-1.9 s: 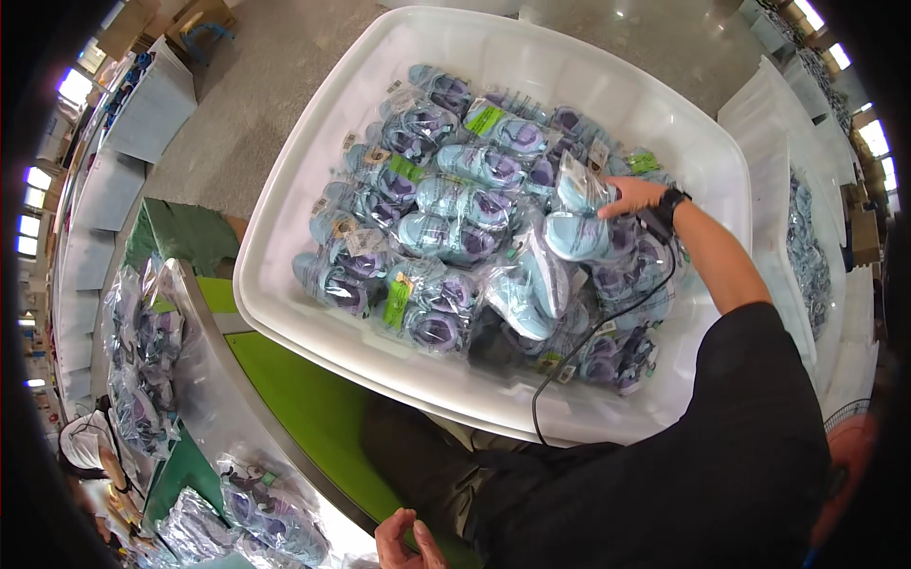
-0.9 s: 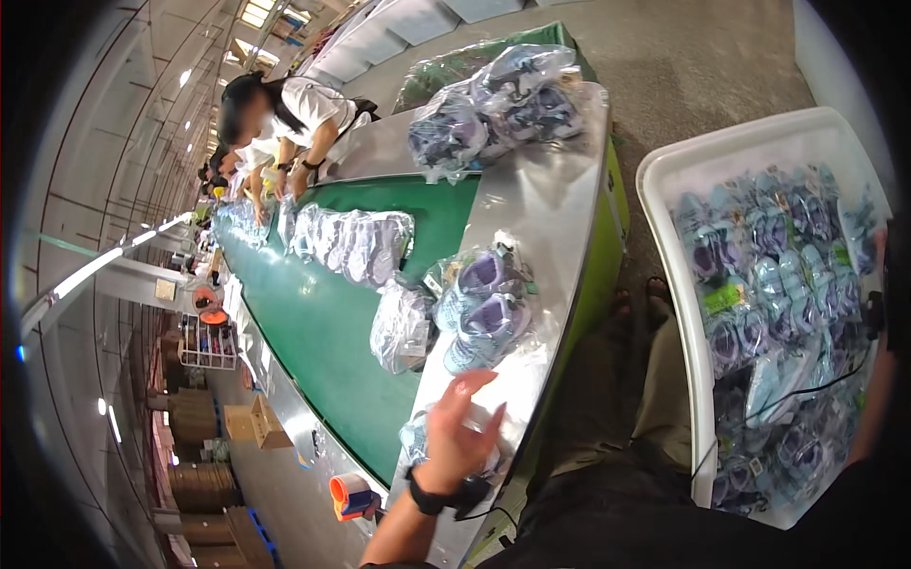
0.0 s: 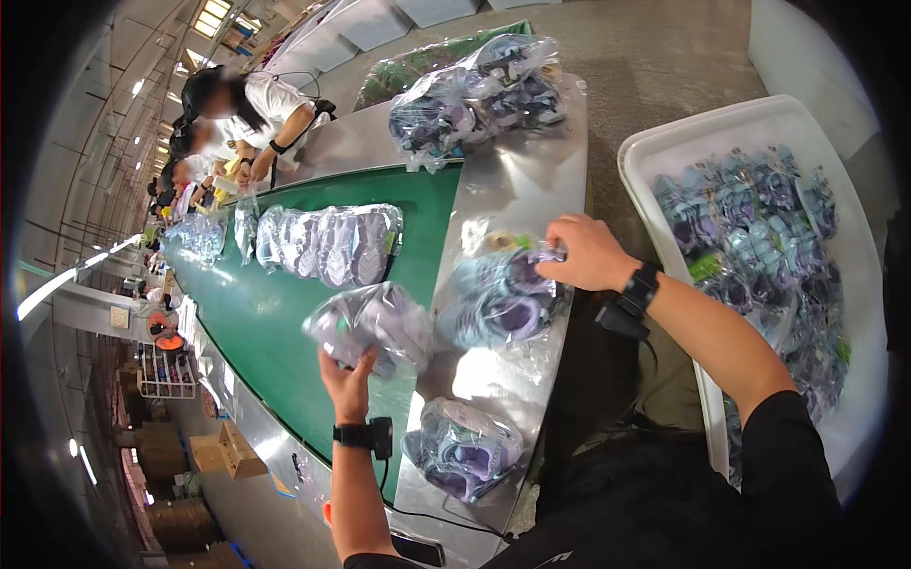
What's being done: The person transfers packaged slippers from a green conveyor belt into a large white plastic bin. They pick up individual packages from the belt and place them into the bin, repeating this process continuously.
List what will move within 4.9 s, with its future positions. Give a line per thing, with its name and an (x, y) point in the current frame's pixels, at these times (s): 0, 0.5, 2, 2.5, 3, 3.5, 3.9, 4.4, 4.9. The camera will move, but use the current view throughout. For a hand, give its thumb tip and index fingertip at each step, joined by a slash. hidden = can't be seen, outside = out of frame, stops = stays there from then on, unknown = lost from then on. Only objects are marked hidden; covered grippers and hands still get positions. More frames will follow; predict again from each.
bagged pair of blue slippers: hidden hidden (820, 393) (820, 393) (820, 393) (820, 393) (820, 393) (820, 393) (801, 397)
bagged pair of blue slippers: (769, 338) (769, 338) (769, 338) (763, 347) (845, 325) (821, 323) (821, 304) (827, 306) (830, 308)
bagged pair of blue slippers: (501, 296) (546, 266) (843, 281) stops
bagged pair of blue slippers: (370, 327) (455, 334) (560, 374) (592, 389) (596, 384) (593, 387) (610, 388) (728, 379) (749, 382)
left hand: (369, 348)/(351, 333) (415, 348)/(406, 324) (478, 410)/(506, 363) (501, 430)/(542, 383) (502, 420)/(542, 381) (496, 423)/(539, 389) (513, 415)/(558, 382) (685, 389)/(666, 322) (720, 383)/(718, 324)
right hand: (544, 267)/(555, 246) (580, 256)/(576, 249) (844, 312)/(848, 308) (761, 333)/(779, 300) (844, 347)/(861, 324) (796, 339)/(817, 319) (808, 284)/(821, 274) (826, 322)/(838, 312) (793, 397)/(820, 386)

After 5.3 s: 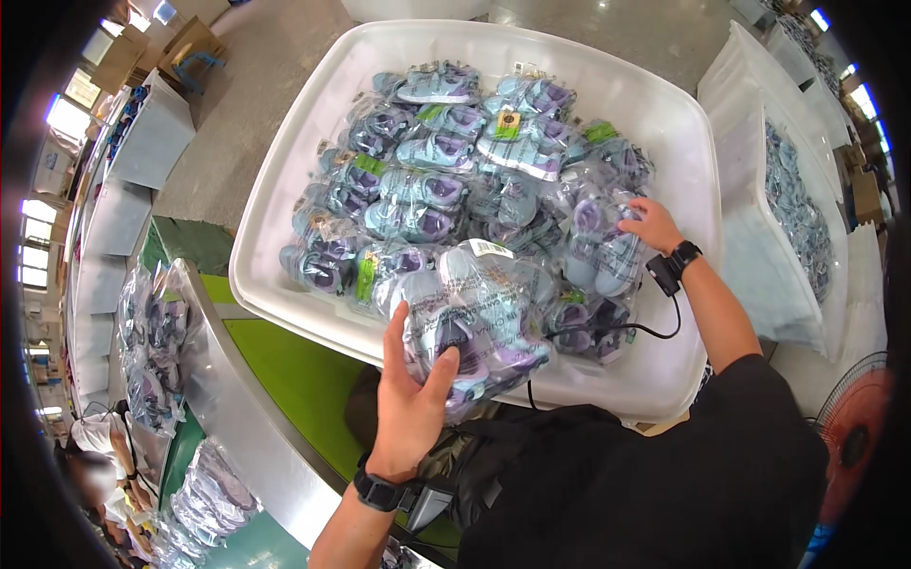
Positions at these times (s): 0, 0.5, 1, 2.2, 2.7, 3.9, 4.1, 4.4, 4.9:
large white plastic bin: (477, 213) (477, 213) (477, 213) (500, 198) (486, 206) (491, 193) (463, 183) stops
bagged pair of blue slippers: (601, 242) (518, 209) (465, 161) stops
bagged pair of blue slippers: (470, 320) (495, 312) (486, 316) (449, 238) stops
bagged pair of blue slippers: hidden hidden hidden hidden hidden hidden hidden (218, 557) (232, 480)
left hand: (453, 353)/(406, 307) (479, 398)/(472, 369) (400, 471)/(386, 434) (326, 325)/(315, 319) (334, 321)/(346, 330) (367, 326)/(359, 305) (307, 408)/(297, 375) outside outside
right hand: (622, 226)/(628, 207) (550, 247)/(555, 235) (501, 306)/(505, 291) (765, 370)/(757, 368) (684, 386)/(669, 409) (667, 402)/(669, 389) (573, 484)/(522, 470) (254, 555)/(248, 541) (220, 471)/(203, 433)

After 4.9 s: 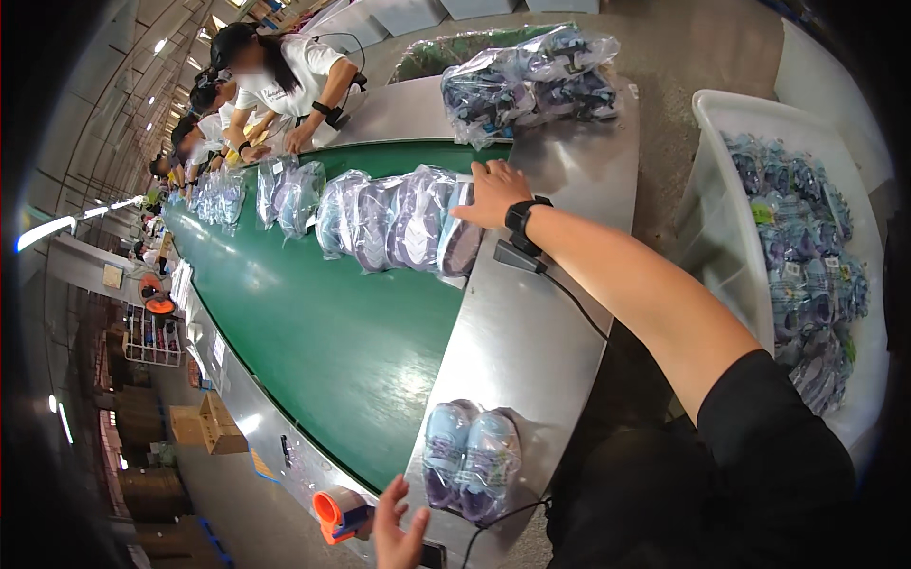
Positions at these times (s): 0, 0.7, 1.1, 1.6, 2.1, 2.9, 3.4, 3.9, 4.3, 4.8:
bagged pair of blue slippers: (471, 461) (513, 429) (542, 397) (664, 387) (696, 385) (838, 383) (820, 367) stops
bagged pair of blue slippers: (458, 228) (586, 330) (601, 305) (863, 383) (781, 381) stops
bagged pair of blue slippers: hidden (417, 223) (417, 223) (417, 223) (417, 223) (417, 223) (417, 223) (432, 233) (478, 307) (468, 318)
left hand: (424, 510)/(398, 480) (473, 441)/(457, 424) (493, 394)/(494, 374) (642, 371)/(656, 368) (705, 372)/(686, 341) (748, 422)/(754, 382) (540, 286)/(527, 261) (420, 245)/(378, 248) (445, 341)/(429, 314) (421, 311)/(407, 301)
right hand: (456, 209)/(481, 173) (626, 336)/(615, 306) (633, 290)/(616, 288) (868, 387)/(861, 364) (787, 401)/(789, 384) (849, 400)/(852, 377) (824, 372)/(827, 362) (813, 324)/(814, 297) (782, 333)/(781, 300) (713, 358)/(705, 317)

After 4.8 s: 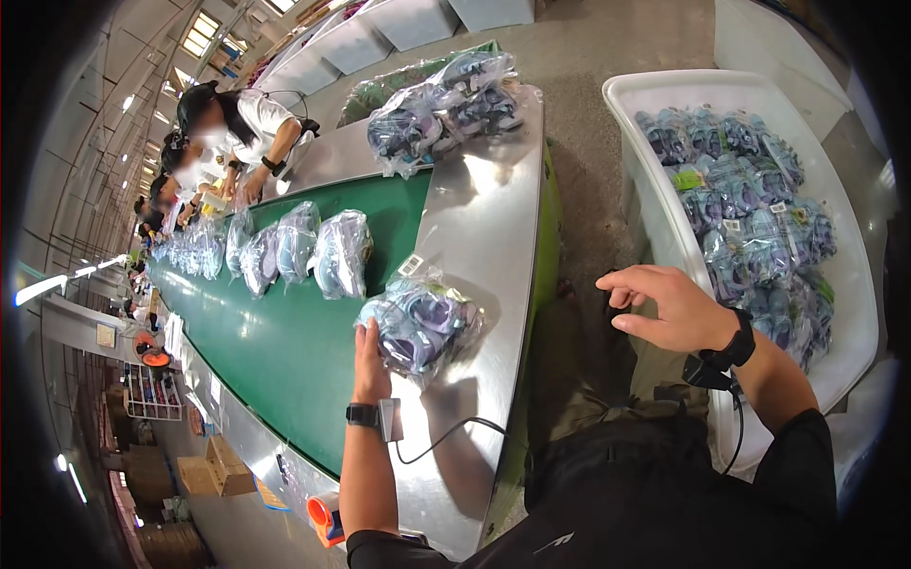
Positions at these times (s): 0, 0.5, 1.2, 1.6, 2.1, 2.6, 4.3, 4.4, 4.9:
bagged pair of blue slippers: (420, 324) (476, 325) (616, 348) (643, 333) (648, 336) (667, 336) hidden hidden hidden
bagged pair of blue slippers: (343, 253) (343, 253) (343, 253) (343, 253) (343, 253) (343, 253) (387, 273) (399, 263) (395, 264)
left hand: (375, 322)/(368, 317) (427, 317)/(419, 304) (538, 316)/(563, 298) (598, 358)/(551, 276) (622, 332)/(555, 272) (657, 325)/(596, 270) (370, 255)/(357, 259) (388, 251)/(382, 256) (395, 310)/(377, 277)
right hand: (626, 323)/(608, 286) (553, 375)/(527, 324) (703, 343)/(703, 276) (678, 350)/(673, 294) (698, 328)/(677, 305) (691, 327)/(673, 307) (809, 285)/(816, 264) (797, 279)/(803, 250) (732, 267)/(727, 221)

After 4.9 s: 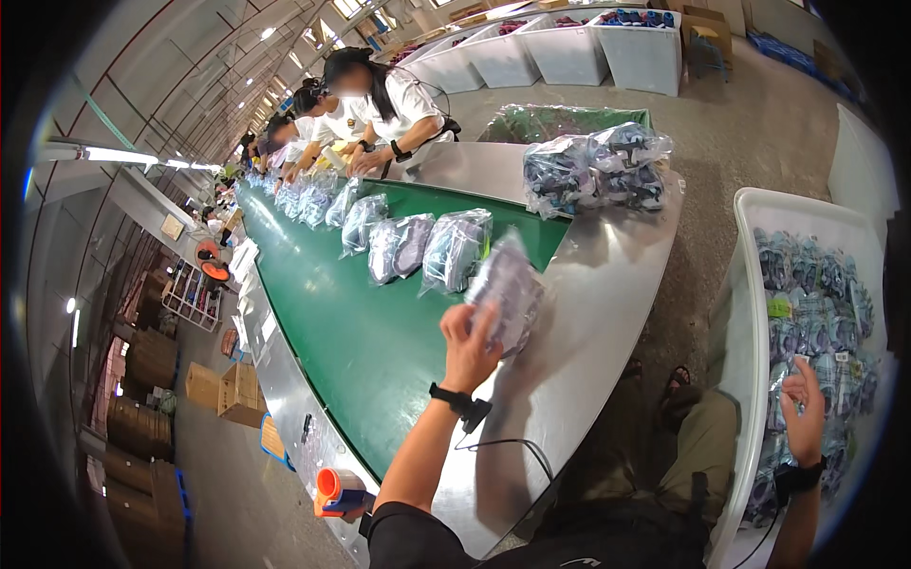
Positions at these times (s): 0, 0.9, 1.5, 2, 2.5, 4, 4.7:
bagged pair of blue slippers: (505, 294) (562, 364) (594, 357) (800, 388) hidden hidden hidden
bagged pair of blue slippers: (455, 250) (455, 250) (455, 250) (455, 250) (455, 250) (505, 271) (569, 416)
left hand: (493, 338)/(493, 304) (536, 378)/(507, 352) (550, 384)/(535, 357) (542, 374)/(550, 370) (554, 350)/(560, 352) (486, 281)/(461, 254) (508, 402)/(498, 377)
right hand: (788, 402)/(799, 360) (610, 428)/(600, 384) (586, 417)/(575, 407) (800, 417)/(804, 398) unknown

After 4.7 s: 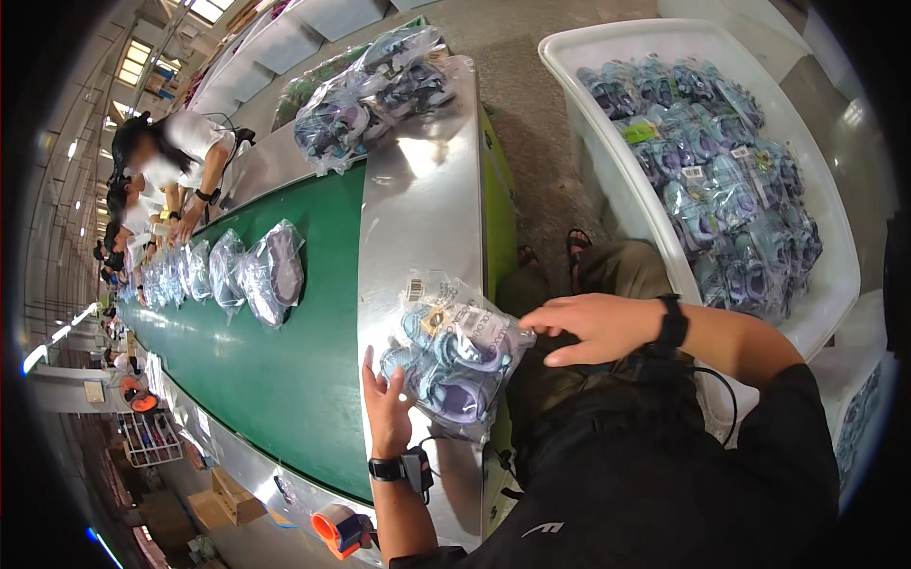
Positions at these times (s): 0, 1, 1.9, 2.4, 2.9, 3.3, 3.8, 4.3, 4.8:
bagged pair of blue slippers: (453, 353) (530, 292) (842, 268) (826, 276) stops
bagged pair of blue slippers: (273, 273) (273, 273) (273, 273) (273, 273) (273, 273) (301, 273) (362, 278) (391, 288) (495, 302)
left hand: (393, 370)/(375, 350) (498, 368)/(449, 324) (441, 297)/(439, 292) (447, 299)/(446, 296) (417, 273)/(414, 265) (290, 288)/(268, 297) (369, 338)/(346, 334) (371, 303)/(334, 292) (406, 327)/(423, 311)
right hand: (554, 362)/(527, 326) (583, 314)/(580, 224) (856, 260)/(864, 259) (838, 279)/(854, 287) (814, 285)/(814, 276) (777, 237)/(776, 207) (685, 244)/(672, 204) (616, 293)/(594, 247) (610, 331)/(587, 278)

